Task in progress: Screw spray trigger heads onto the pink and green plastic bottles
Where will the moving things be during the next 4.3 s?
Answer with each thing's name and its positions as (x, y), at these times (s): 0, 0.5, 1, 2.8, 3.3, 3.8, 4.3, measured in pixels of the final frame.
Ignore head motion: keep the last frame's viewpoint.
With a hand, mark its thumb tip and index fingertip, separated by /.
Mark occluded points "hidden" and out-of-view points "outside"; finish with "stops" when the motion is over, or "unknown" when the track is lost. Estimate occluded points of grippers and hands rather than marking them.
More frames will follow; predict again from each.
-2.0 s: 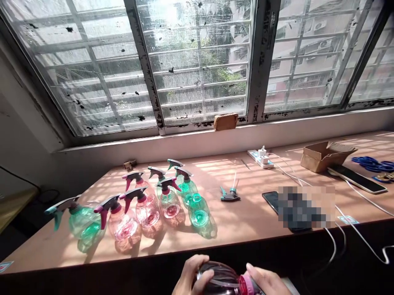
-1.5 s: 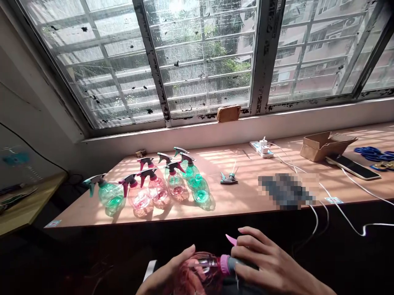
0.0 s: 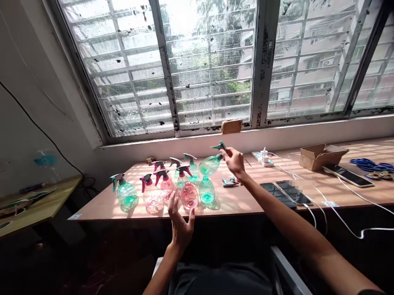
green plastic bottle: (209, 166) (235, 240) (224, 254) (205, 178) stops
green and grey spray trigger head: (220, 149) (260, 228) (264, 236) (243, 195) stops
pink plastic bottle: (183, 182) (183, 182) (183, 182) hidden (180, 172) (202, 261) (151, 241)
pink and grey spray trigger head: (183, 170) (183, 170) (183, 170) hidden (175, 152) (183, 205) (179, 195)
left hand: (191, 209)/(178, 198) (230, 258)/(222, 233) (211, 252)/(218, 250) unknown
right hand: (221, 150)/(222, 152) (259, 220)/(263, 238) (267, 241)/(266, 241) (239, 198)/(248, 184) (241, 184)/(243, 168) (179, 221)/(176, 213) (158, 195)/(171, 204)

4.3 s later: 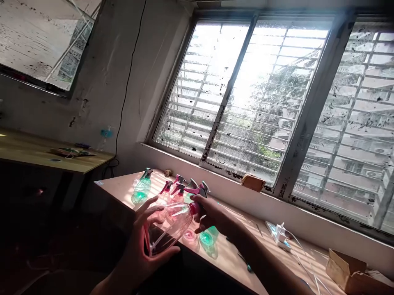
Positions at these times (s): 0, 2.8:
pink plastic bottle: (167, 227) (201, 214)
pink and grey spray trigger head: (198, 207) (239, 236)
left hand: (175, 243)/(156, 206) (205, 218)/(203, 207)
right hand: (190, 194)/(194, 208) (234, 233)/(238, 216)

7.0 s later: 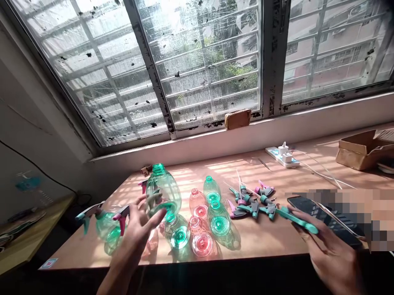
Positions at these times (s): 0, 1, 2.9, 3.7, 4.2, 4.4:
green plastic bottle: (163, 193) (252, 192) (181, 192) stops
green and grey spray trigger head: hidden (304, 239) outside (250, 230) (250, 232) (249, 234)
left hand: (162, 204)/(153, 191) (242, 210)/(254, 182) (198, 251)/(213, 269) (228, 258)/(233, 258) (227, 257)/(232, 261) (226, 258)/(233, 264)

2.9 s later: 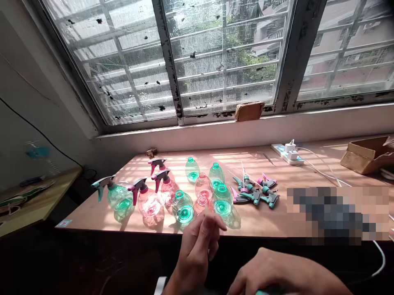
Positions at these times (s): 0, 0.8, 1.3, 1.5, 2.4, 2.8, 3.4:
green and grey spray trigger head: (262, 293) (260, 205) (260, 207) (259, 208) (279, 200) (268, 208) hidden
thin white dip tube: hidden (243, 221) (242, 222) (241, 223) (239, 216) (238, 221) (160, 193)
left hand: (213, 216)/(223, 233) (238, 225)/(243, 225) (236, 224)/(240, 228) (236, 225)/(242, 230) (229, 222)/(229, 215) (231, 224)/(233, 235) (157, 190)/(166, 193)
right hand: outside (252, 197)/(246, 206) (248, 200)/(245, 206) (247, 200)/(248, 207) (267, 193)/(265, 197) (251, 204)/(249, 205) unknown

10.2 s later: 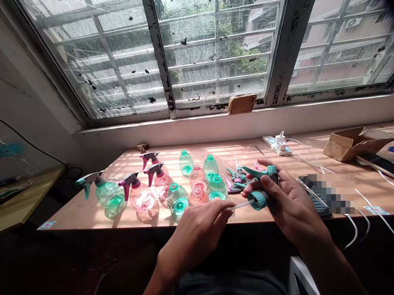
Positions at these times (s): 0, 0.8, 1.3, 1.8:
green and grey spray trigger head: (263, 186) (258, 188) (256, 190) (249, 193)
left hand: (228, 214)/(235, 210) (230, 208)/(231, 211) (230, 206)/(233, 212) (227, 209)/(237, 214)
right hand: (262, 175)/(257, 163) (255, 178)/(255, 171) (251, 181)/(255, 173) (246, 187)/(248, 179)

